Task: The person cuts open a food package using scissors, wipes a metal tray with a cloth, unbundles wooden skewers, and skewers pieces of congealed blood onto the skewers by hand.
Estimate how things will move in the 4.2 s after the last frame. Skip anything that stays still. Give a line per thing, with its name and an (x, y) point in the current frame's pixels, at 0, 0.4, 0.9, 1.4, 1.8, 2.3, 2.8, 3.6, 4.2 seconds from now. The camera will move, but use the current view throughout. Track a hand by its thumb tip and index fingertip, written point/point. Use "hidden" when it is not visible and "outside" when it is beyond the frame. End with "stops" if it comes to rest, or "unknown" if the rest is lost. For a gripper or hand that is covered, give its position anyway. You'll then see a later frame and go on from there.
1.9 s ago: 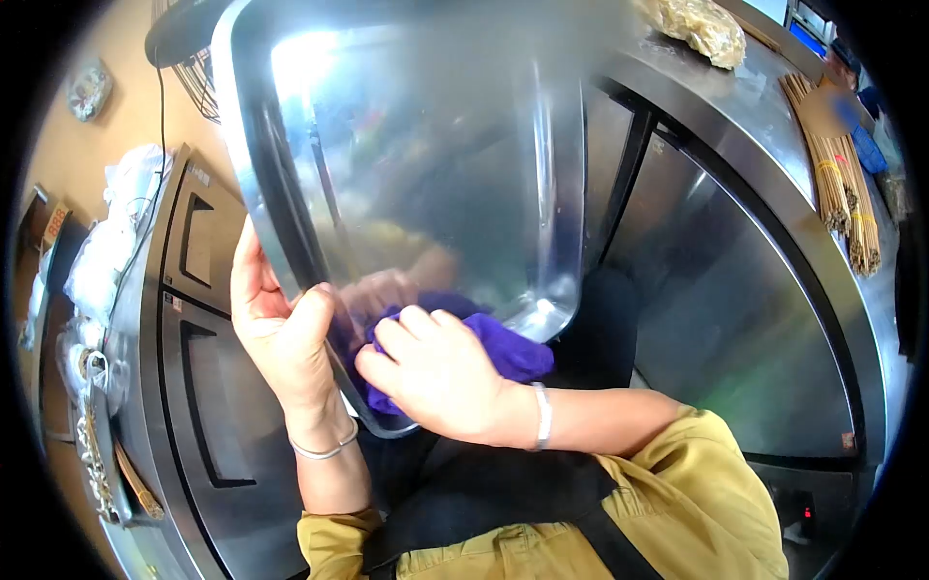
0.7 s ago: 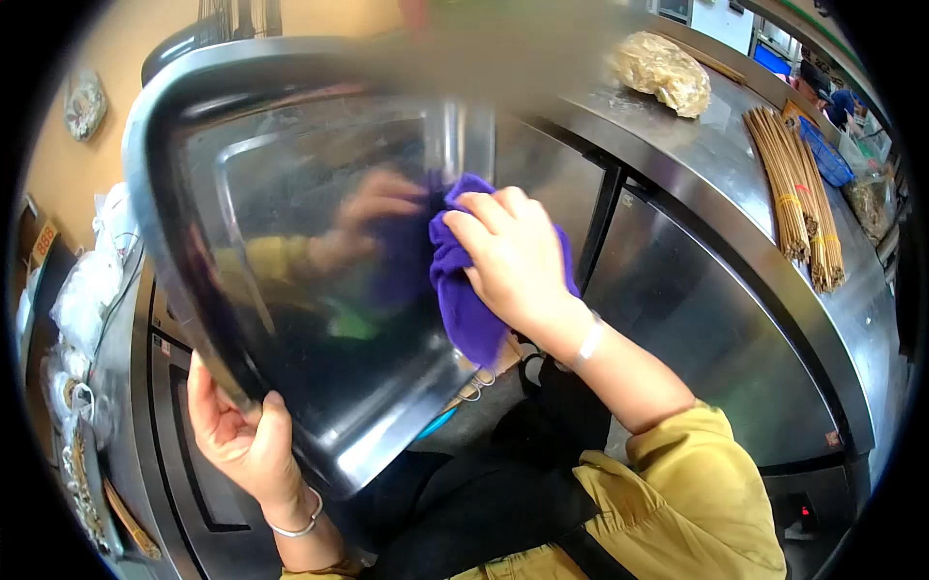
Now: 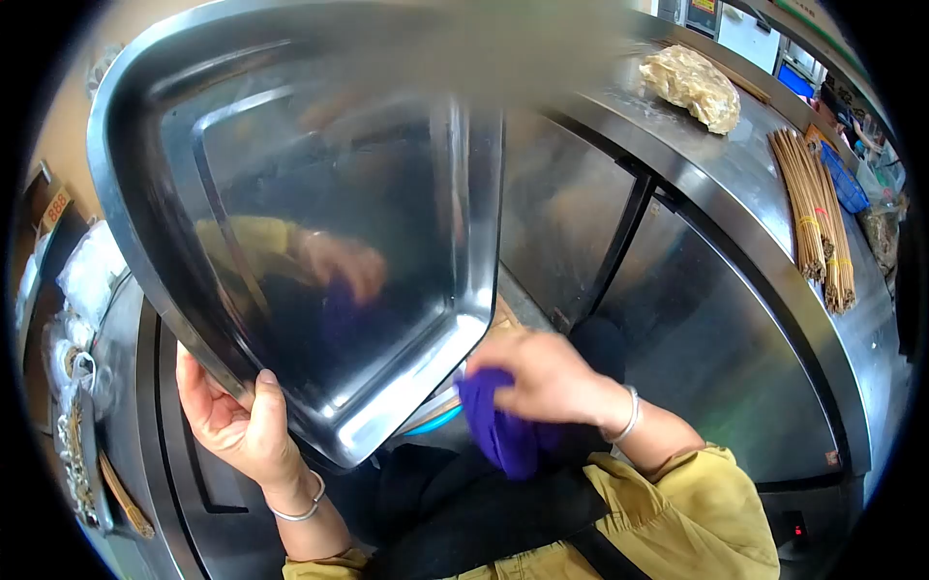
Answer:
rectangular steel tray: (312, 217) (296, 224) (308, 224) (282, 212) (299, 214) (199, 252) (374, 140) (564, 74) (594, 46)
purple cloth: (505, 423) (447, 347) (464, 344) (479, 420) (412, 477) (528, 335) (507, 331) (479, 325) (479, 325)
left hand: (263, 374)/(188, 324) (271, 410)/(176, 358) (270, 404)/(172, 356) (251, 370)/(166, 325) (240, 356)/(157, 326) (132, 404)/(88, 381) (233, 315)/(176, 246) (425, 150)/(442, 121) (464, 51)/(486, 28)
right hand: (498, 378)/(481, 358) (458, 350)/(451, 323) (469, 337)/(465, 316) (479, 407)/(462, 390) (424, 471)/(407, 457) (521, 312)/(512, 299) (577, 347)/(531, 318) (733, 116)/(741, 117) (711, 64)/(708, 81)

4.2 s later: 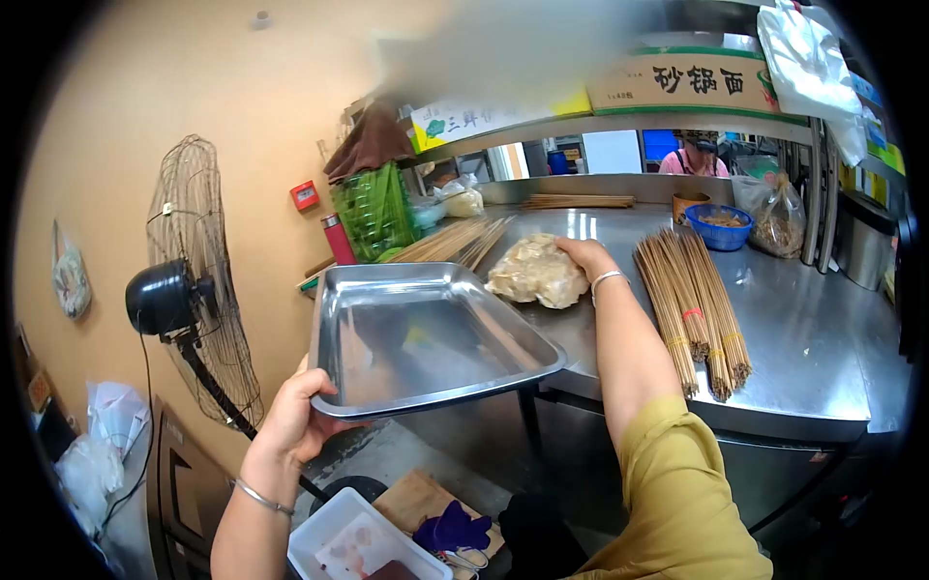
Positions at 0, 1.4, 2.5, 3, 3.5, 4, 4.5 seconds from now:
rectangular steel tray: (421, 336) (434, 310) (450, 283) (444, 296) (496, 282) (511, 268) (511, 268)
plastic package of pale food: (537, 271) (519, 230) (531, 241) (522, 230) (494, 259) (495, 250) (490, 252)
left hand: (331, 391)/(346, 348) (348, 353)/(358, 319) (382, 308)/(387, 279) (374, 332)/(380, 309) (441, 307)/(444, 296) (407, 323)/(406, 314) (391, 564)/(395, 561)
right hand: (552, 238)/(558, 250) (526, 256)/(527, 219) (538, 222)/(540, 228) (539, 207)/(538, 213) (503, 229)/(508, 237) (464, 321)/(457, 305) (457, 268)/(448, 269)

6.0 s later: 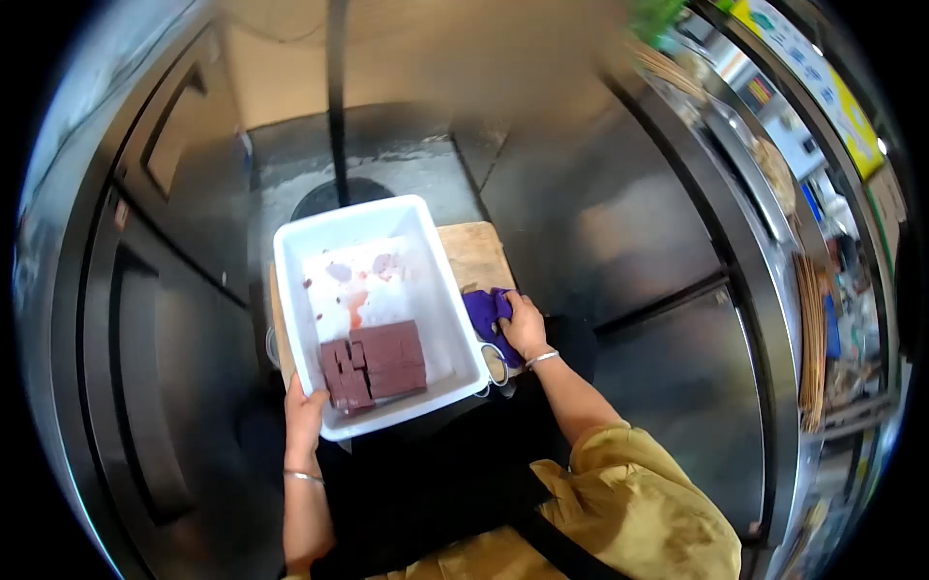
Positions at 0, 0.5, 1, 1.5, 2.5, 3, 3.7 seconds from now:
purple cloth: (491, 319) (606, 286) (799, 278) (802, 298) stops
white plastic tub of congealed blood: (377, 315) (376, 318) (381, 321) (384, 319) (381, 314) (394, 338) (377, 338)
left hand: (323, 394)/(319, 363) (320, 397)/(314, 360) (322, 396)/(318, 362) (326, 401)/(322, 364) (316, 377)/(264, 365) (327, 389)/(319, 369) (304, 369)/(307, 353)
right hand: (505, 319)/(505, 295) (648, 296)/(644, 288) (824, 311)/(844, 285) (479, 371)/(492, 353) (455, 377)/(443, 381) (453, 404)/(443, 406) (482, 381)/(487, 372)

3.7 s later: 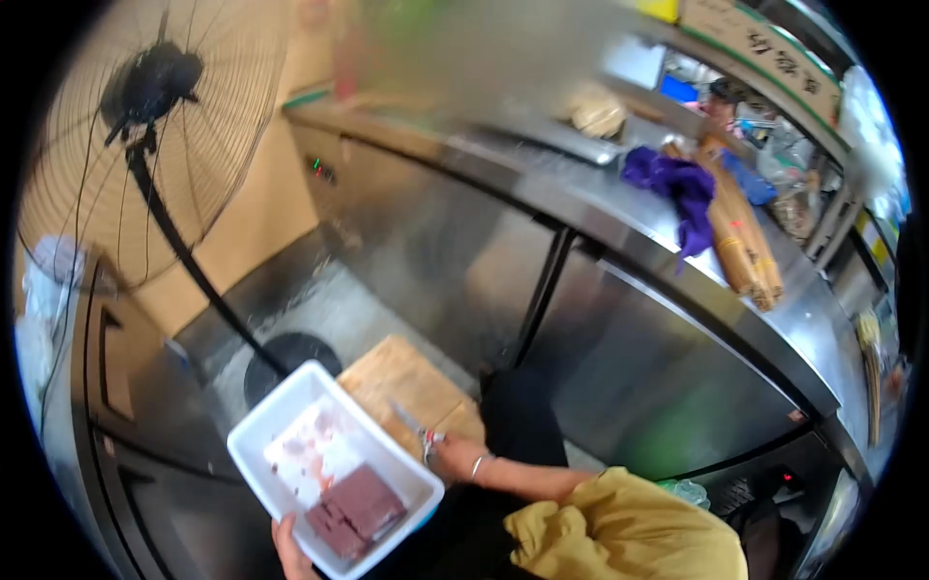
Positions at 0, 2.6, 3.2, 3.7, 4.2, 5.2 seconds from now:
white-handled scissors: (424, 435) (652, 144) stops
skewer bundle with red band: (737, 232) (737, 232) (770, 194) (803, 150) (480, 415) (490, 447)

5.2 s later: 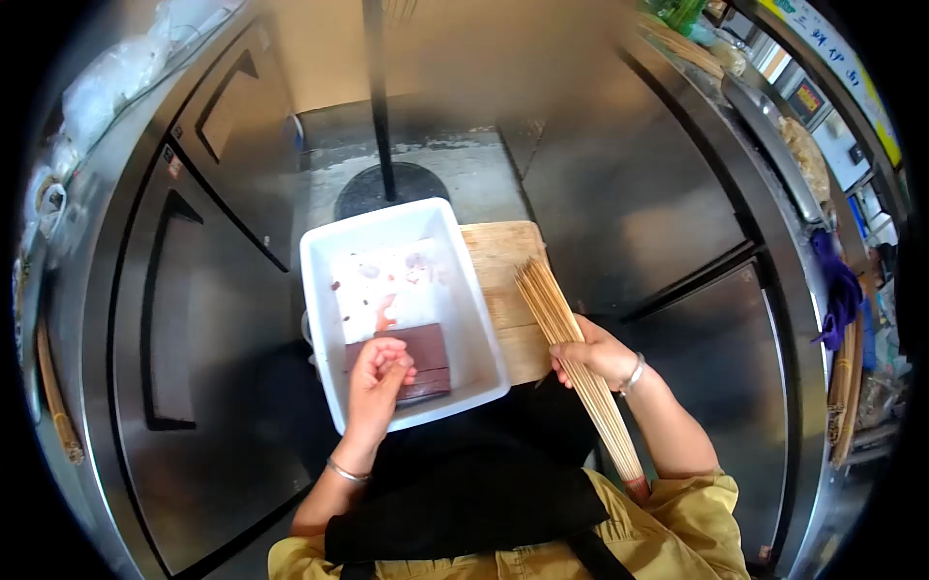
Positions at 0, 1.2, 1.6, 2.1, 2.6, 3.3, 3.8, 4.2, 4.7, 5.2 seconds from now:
skewer bundle with red band: (582, 374) (551, 303) (497, 320) (514, 327) (509, 321) (577, 292) (564, 299) (864, 304) (853, 358) (853, 358)
unbanded bunch of wooden skewers: hidden hidden hidden (496, 304) (486, 305) (530, 324) (525, 275) (501, 231) (425, 199) (362, 259)
left hand: (408, 358)/(404, 347) (492, 381)/(492, 361) (517, 364)/(514, 346) (526, 377)/(526, 358) (521, 366)/(520, 350) (544, 311)/(545, 337) (525, 270)/(538, 288) (506, 274)/(516, 293) (462, 217)/(465, 260) (383, 374)/(332, 345)
right hand: (554, 353)/(549, 330) (517, 263)/(521, 249) (498, 309)/(488, 302) (518, 320)/(511, 307) (512, 343)/(507, 334) (570, 319)/(564, 332) (557, 413)/(557, 404) (850, 349)/(842, 340) (628, 416)/(639, 334) (463, 399)/(461, 378)

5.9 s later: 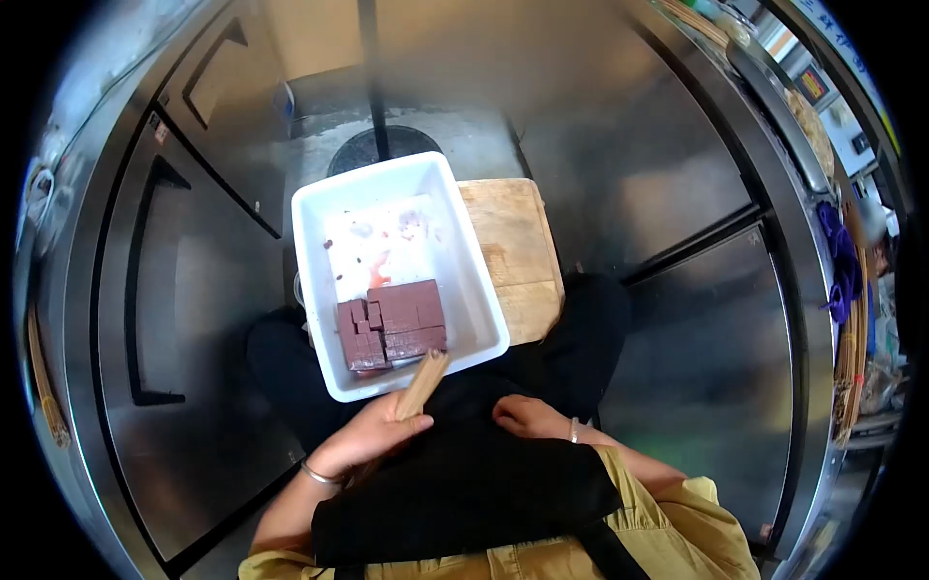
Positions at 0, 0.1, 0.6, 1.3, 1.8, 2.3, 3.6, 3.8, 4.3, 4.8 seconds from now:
unbanded bunch of wooden skewers: (402, 410) (414, 418) (412, 416) (412, 412) (420, 412) (379, 373) (437, 387) (420, 381) (401, 385) (380, 385)
yellow rubber band: hidden hidden hidden hidden hidden (458, 339) (471, 405) (473, 396) (445, 394) (429, 394)
small bunch of yellow rubber bands: hidden hidden hidden hidden hidden (464, 345) (486, 396) (496, 388) (496, 408) hidden
left hand: (432, 422)/(429, 413) (441, 432)/(434, 407) (435, 424)/(419, 403) (433, 419)/(419, 404) (440, 422)/(427, 404) (411, 378)/(417, 362) (466, 400)/(457, 394) (451, 399)/(441, 393) (430, 396)/(424, 391) (415, 397)/(406, 394)
right hand: (496, 427)/(491, 419) (487, 427)/(472, 411) (456, 409)/(454, 404) (481, 430)/(487, 425) (490, 439)/(489, 434) (474, 330)/(455, 308) (477, 406)/(469, 392) (512, 397)/(509, 395) (502, 420)/(499, 414) (495, 414)/(495, 412)

